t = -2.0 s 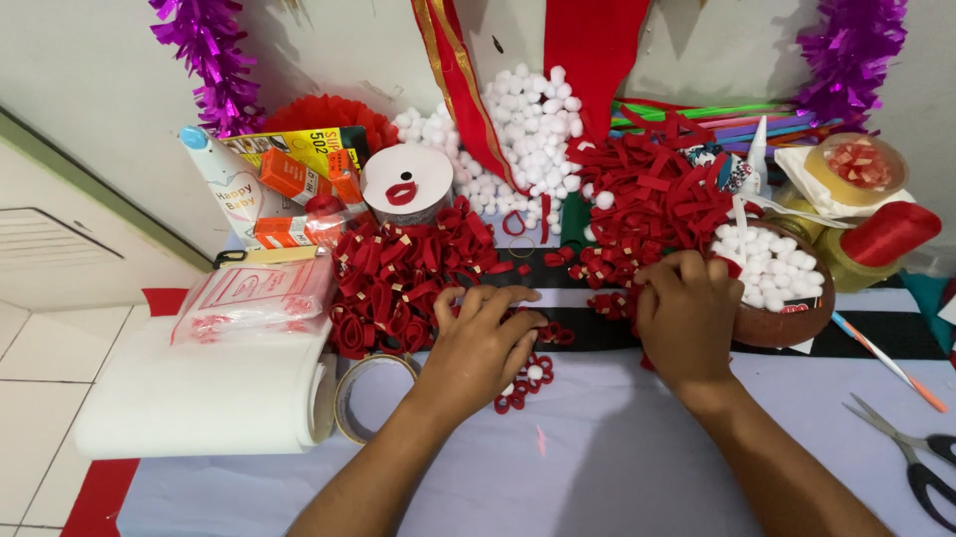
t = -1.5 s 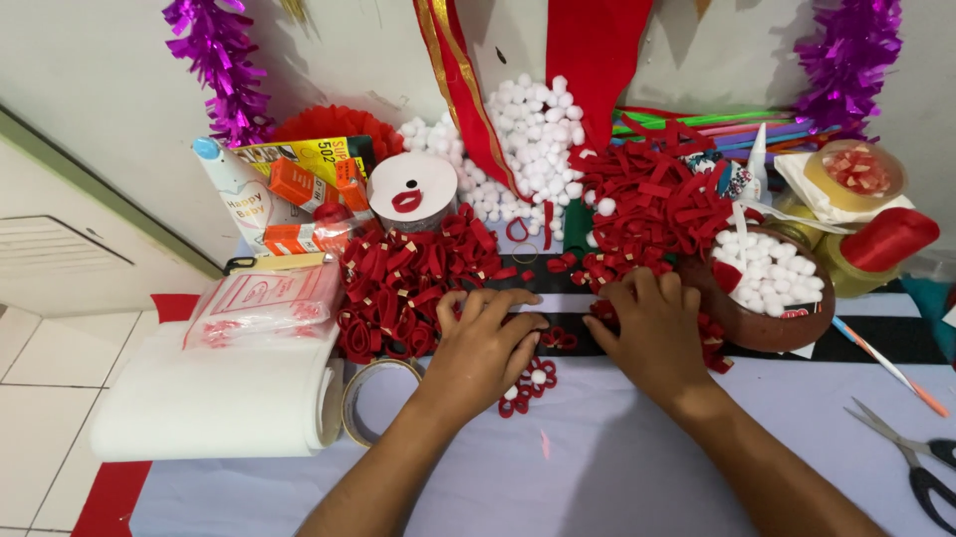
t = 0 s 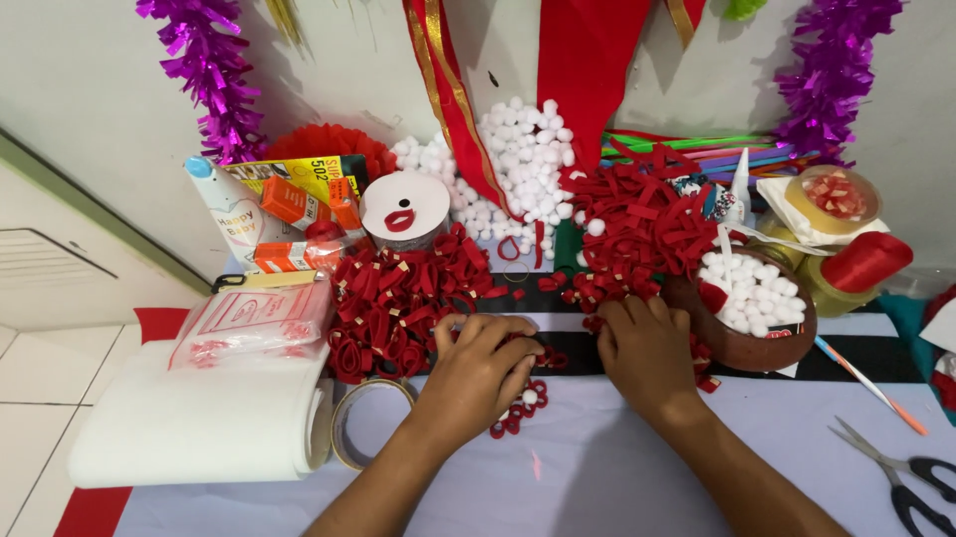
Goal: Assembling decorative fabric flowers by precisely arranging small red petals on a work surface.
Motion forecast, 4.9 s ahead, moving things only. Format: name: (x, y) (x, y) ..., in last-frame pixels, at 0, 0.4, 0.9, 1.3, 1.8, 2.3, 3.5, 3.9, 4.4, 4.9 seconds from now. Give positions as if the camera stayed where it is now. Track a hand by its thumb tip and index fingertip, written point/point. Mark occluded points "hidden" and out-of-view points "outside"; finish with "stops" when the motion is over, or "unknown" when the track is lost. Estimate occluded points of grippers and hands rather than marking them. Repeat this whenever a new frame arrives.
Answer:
left hand: (532, 360)/(534, 356) (531, 359)/(533, 355) (533, 361)/(537, 355) (534, 361)/(538, 353) (532, 363)/(537, 355) (531, 362)/(535, 355) (554, 382)/(548, 347) (549, 369)/(547, 365) (543, 363)/(541, 351) (544, 363)/(544, 352)
right hand: (605, 326)/(603, 318) (606, 323)/(611, 319) (600, 335)/(602, 335) (607, 333)/(603, 321) (616, 328)/(609, 325) (621, 329)/(604, 322) (565, 360)/(560, 360) (564, 361)/(565, 362) (588, 350)/(572, 346) (568, 363)/(563, 353)

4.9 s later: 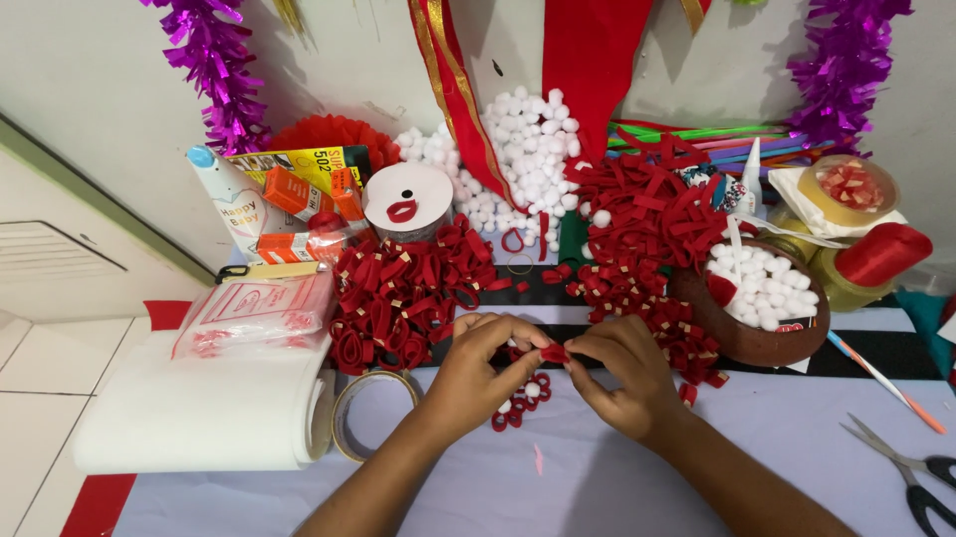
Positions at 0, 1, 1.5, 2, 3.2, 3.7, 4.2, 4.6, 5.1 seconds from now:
right hand: (570, 356)/(566, 345) (567, 357)/(565, 356) (579, 350)/(581, 361) (572, 349)/(566, 345) (566, 349)/(565, 354) stops

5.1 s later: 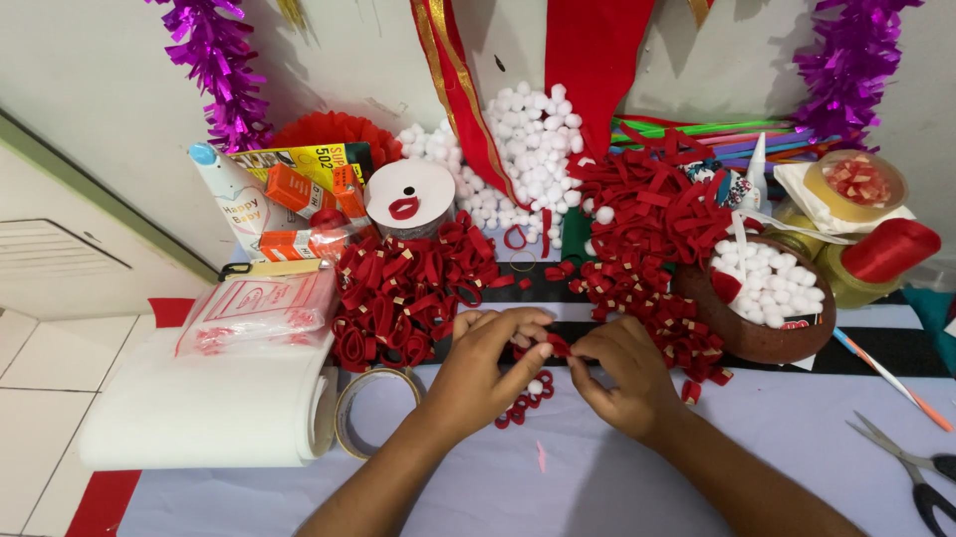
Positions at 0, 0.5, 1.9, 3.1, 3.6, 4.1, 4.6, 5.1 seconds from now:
left hand: (549, 346)/(551, 325) (545, 343)/(561, 330) (545, 361)/(542, 351) (554, 357)/(557, 349) (547, 351)/(538, 340) (555, 361)/(554, 347) (542, 343)/(534, 341) (539, 342)/(536, 333)
right hand: (573, 350)/(570, 353) (577, 346)/(575, 348) (575, 346)/(565, 341) (570, 355)/(564, 334) (581, 340)/(573, 329) (569, 360)/(558, 342) (565, 356)/(558, 340) (569, 361)/(565, 365)

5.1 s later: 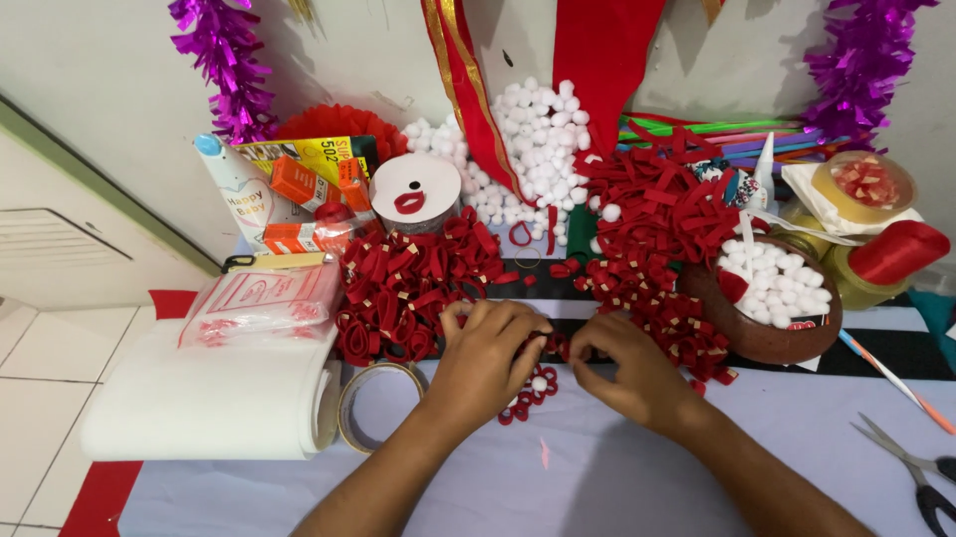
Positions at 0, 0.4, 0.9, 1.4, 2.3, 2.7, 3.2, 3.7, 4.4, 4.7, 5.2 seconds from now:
left hand: (545, 340)/(542, 331) (541, 347)/(540, 339) (540, 347)/(539, 341) (541, 349)/(541, 343) (535, 334)/(551, 320) (518, 331)/(545, 318) (526, 328)/(542, 317) (531, 332)/(541, 322) stops
right hand: (574, 359)/(569, 363) (569, 375)/(576, 373) (567, 371)/(574, 370) (602, 328)/(589, 325) (642, 310)/(618, 304) (691, 272)/(676, 263) (646, 298)/(633, 291) (646, 304)/(639, 287) (609, 311)/(613, 311) (629, 299)/(626, 298) (634, 310)/(636, 306)

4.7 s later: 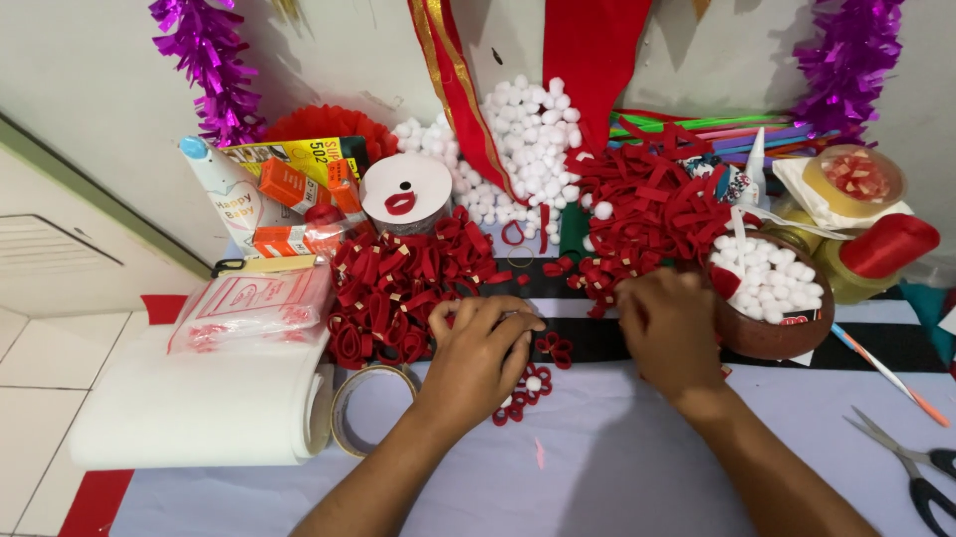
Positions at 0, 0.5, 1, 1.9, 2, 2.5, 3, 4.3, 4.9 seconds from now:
left hand: (527, 334)/(536, 328) (527, 337)/(534, 331) (528, 336)/(537, 330) (529, 334)/(537, 330) (527, 336)/(538, 331) (526, 336)/(537, 330) (555, 352)/(552, 330) (549, 347)/(549, 330) (555, 352)/(554, 343)
right hand: (624, 297)/(620, 295) (629, 308)/(631, 303) (624, 317)/(632, 320) (603, 327)/(595, 308) (610, 326)/(598, 310) (617, 320)/(624, 316) (570, 352)/(564, 338) (578, 335)/(568, 329) (573, 341)/(562, 338)

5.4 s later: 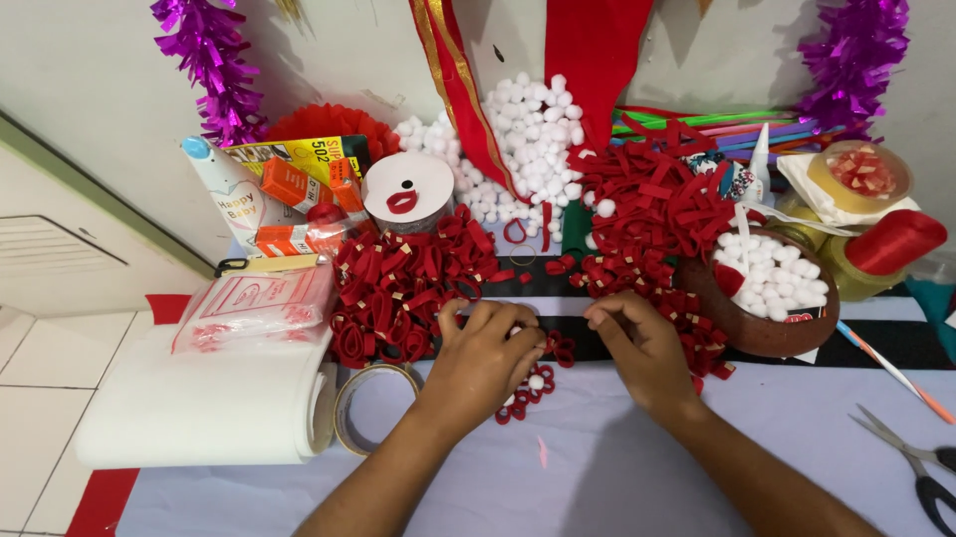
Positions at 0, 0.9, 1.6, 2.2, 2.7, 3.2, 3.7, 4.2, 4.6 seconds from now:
left hand: (539, 349)/(536, 343) (541, 359)/(533, 359) (547, 352)/(535, 350) (556, 358)/(538, 358) (555, 359)/(535, 363) (557, 363)/(537, 365) (546, 349)/(533, 350) (550, 357)/(537, 357) (519, 326)/(520, 321)
right hand: (598, 310)/(583, 311) (595, 312)/(581, 318) (591, 314)/(577, 324) (592, 314)/(577, 327) (592, 314)/(578, 327) (591, 315)/(577, 328) (580, 347)/(587, 348) (577, 351)/(584, 356) (568, 371)/(575, 340)

